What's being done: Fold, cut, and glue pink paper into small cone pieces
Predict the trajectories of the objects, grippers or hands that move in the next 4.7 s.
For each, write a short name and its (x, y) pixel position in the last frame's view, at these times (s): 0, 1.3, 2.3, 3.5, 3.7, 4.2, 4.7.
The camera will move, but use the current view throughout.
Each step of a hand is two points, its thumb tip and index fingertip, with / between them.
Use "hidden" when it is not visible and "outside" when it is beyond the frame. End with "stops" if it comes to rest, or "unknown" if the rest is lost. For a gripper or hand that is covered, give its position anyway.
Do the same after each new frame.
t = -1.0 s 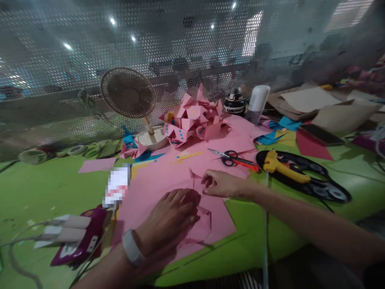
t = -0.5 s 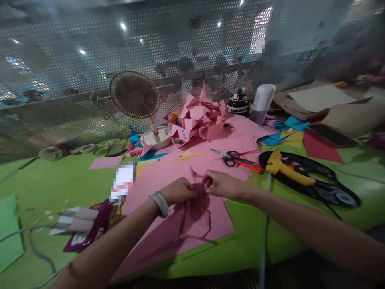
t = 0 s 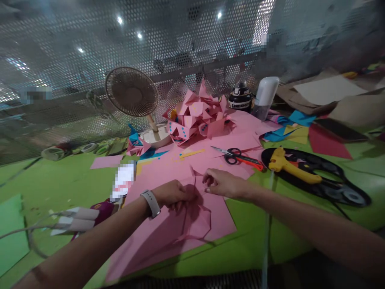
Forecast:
pink paper glasses cutout: (199, 209) (192, 203) (191, 197) (191, 177) (192, 177) (188, 175) (188, 172)
left hand: (197, 198)/(184, 207) (195, 187)/(196, 190) (184, 181)/(193, 181) (165, 170)/(176, 184) (179, 180)/(184, 170) (170, 185)/(175, 172) (174, 188)/(166, 157)
right hand: (206, 191)/(204, 183) (201, 176)/(206, 170) (201, 170)/(209, 177) (211, 160)/(214, 166) (212, 163)/(212, 166) (212, 167)/(206, 150) (208, 166)/(205, 153)

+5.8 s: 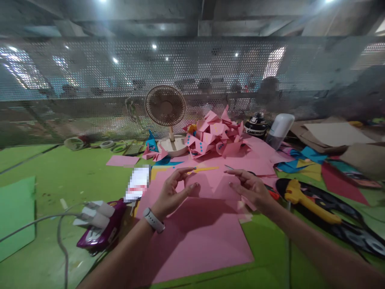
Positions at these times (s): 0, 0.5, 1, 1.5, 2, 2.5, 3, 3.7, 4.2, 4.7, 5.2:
pink paper glasses cutout: (212, 185) (211, 173) (204, 188) (201, 185) (195, 183) (191, 179) (183, 177) stops
black-handled scissors: (242, 172) (242, 172) (242, 172) (242, 172) (242, 172) (241, 173) (231, 175) (225, 188) (225, 189) stops
left hand: (195, 185)/(194, 170) (180, 175)/(182, 177) (216, 195)/(222, 199) (209, 194)/(214, 196) (212, 196)/(213, 194) (205, 189)/(208, 191) (199, 185)/(201, 187) stops
right hand: (232, 185)/(227, 173) (237, 179)/(236, 164) (226, 190)/(222, 176) (227, 188)/(223, 179) (227, 184)/(224, 178) (247, 180)/(250, 176) (234, 183)/(230, 180) (223, 199)/(231, 197) stops

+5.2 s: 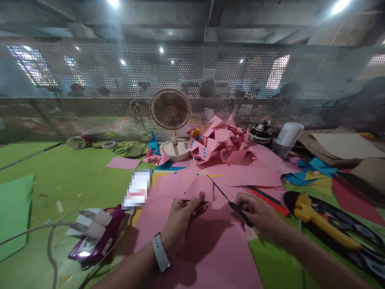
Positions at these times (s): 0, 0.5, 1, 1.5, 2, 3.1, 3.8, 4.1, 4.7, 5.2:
pink paper glasses cutout: (186, 187) (187, 187) (194, 195) (212, 205) (209, 215) (208, 206) (204, 205) (203, 211) (200, 207) (200, 207)
black-handled scissors: (232, 204) (237, 192) (251, 187) stops
left hand: (204, 197)/(206, 199) (204, 197)/(206, 199) (210, 210)/(211, 215) (195, 222)/(193, 225) (195, 218)/(194, 220) (189, 201)/(183, 205) (189, 205)/(183, 207) (187, 205)/(180, 210) (186, 201)/(184, 203) (185, 211)/(182, 203)
right hand: (229, 214)/(239, 214) (234, 197)/(241, 201) (254, 189)/(261, 193) (267, 181)/(262, 165) (233, 217)/(231, 215) (234, 198)/(232, 201) (243, 189)/(237, 186) (251, 183)/(248, 184) (332, 196)/(326, 193) (323, 229)/(311, 205)

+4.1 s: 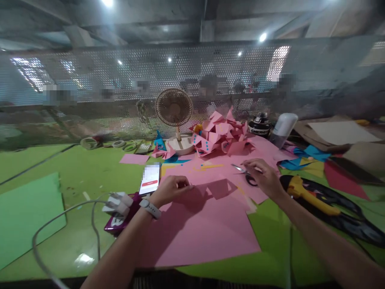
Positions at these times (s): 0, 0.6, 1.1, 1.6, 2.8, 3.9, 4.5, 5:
pink paper glasses cutout: (207, 191) (205, 189) (204, 189) (207, 191) (201, 197) stops
yellow hot glue gun: (303, 193) (303, 193) (298, 189) (311, 176) (224, 189) (221, 201) (229, 196) (224, 204)
left hand: (193, 187)/(188, 192) (192, 184)/(191, 187) (192, 192)/(189, 187) (192, 194)/(189, 192) (194, 198)/(189, 192) stops
right hand: (247, 166)/(244, 168) (313, 172)/(309, 171) (309, 202)/(300, 184) (312, 189)/(315, 174) (217, 204)/(216, 198) (213, 206)/(214, 201) (217, 203)/(216, 196) (217, 209)/(217, 203)

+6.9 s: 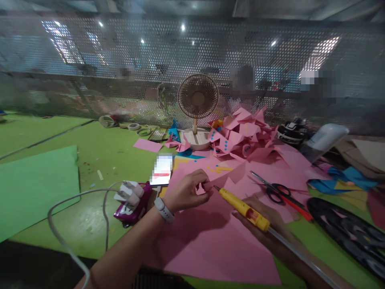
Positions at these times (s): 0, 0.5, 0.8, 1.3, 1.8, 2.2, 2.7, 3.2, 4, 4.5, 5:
pink paper glasses cutout: (225, 181) (226, 182) (222, 192) (227, 188) (230, 187) (230, 197) stops
yellow hot glue gun: hidden (243, 208) (263, 190) (316, 192) (349, 222) (340, 213) (343, 223) stops
left hand: (211, 192)/(207, 193) (215, 195)/(209, 193) (218, 199)/(210, 194) (214, 193)/(209, 191) (216, 193)/(211, 189) (215, 202)/(210, 198) (212, 206)/(210, 203) (214, 213)/(214, 204) (212, 211)/(214, 204) (212, 212)/(213, 204) (212, 204)/(214, 198)

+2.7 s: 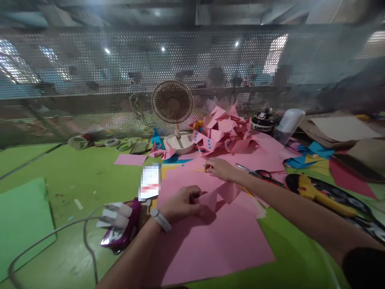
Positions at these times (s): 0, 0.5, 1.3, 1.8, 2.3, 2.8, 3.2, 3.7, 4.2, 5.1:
pink paper glasses cutout: (218, 196) (218, 197) (219, 197) (218, 198) (219, 196) (209, 194) (204, 197) (211, 199) (217, 210) (218, 211)
left hand: (204, 208)/(202, 205) (207, 215)/(206, 205) (204, 213)/(206, 205) (205, 214)/(205, 206) (204, 206)/(205, 200) (201, 186)/(200, 189) (197, 185)/(198, 189) (191, 184)/(193, 187) (187, 214)/(195, 214) (187, 207)/(194, 207)
right hand: (206, 171)/(206, 171) (194, 174)/(193, 172) (196, 168)/(195, 170) (196, 169)/(195, 171) (204, 164)/(203, 167) (203, 181)/(203, 182) (198, 181)/(198, 182) (204, 179)/(203, 182) (209, 188)/(204, 190) (212, 178)/(205, 174)

